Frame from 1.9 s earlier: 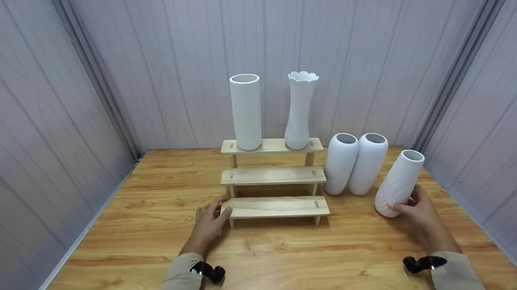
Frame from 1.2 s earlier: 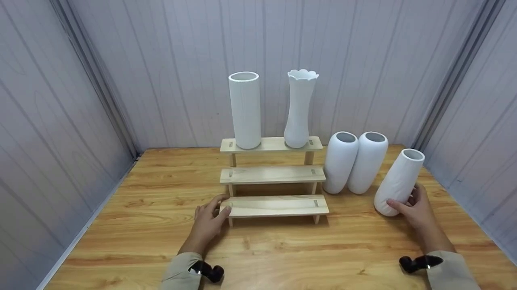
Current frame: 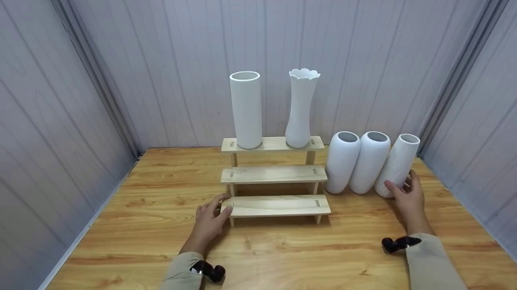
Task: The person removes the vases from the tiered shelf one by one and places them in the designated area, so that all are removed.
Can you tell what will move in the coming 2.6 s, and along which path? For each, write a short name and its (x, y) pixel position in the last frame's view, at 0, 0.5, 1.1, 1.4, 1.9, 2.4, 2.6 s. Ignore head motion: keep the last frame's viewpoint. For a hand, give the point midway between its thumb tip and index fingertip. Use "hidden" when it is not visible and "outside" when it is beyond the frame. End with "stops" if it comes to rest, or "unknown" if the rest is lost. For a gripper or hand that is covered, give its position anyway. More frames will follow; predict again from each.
right hand: (398, 172) (396, 170) (396, 169) (396, 170) (407, 160) (419, 127) (416, 120)

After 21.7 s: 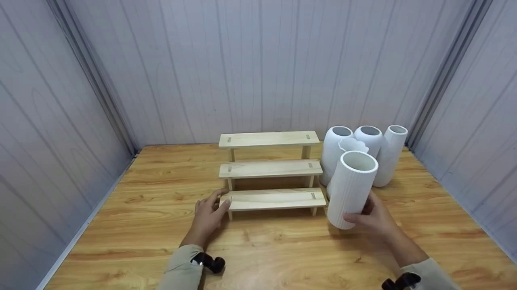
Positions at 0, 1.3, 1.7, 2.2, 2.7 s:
white ribbed cylindrical vase: hidden (374, 192) (379, 187) (378, 182) (377, 179)

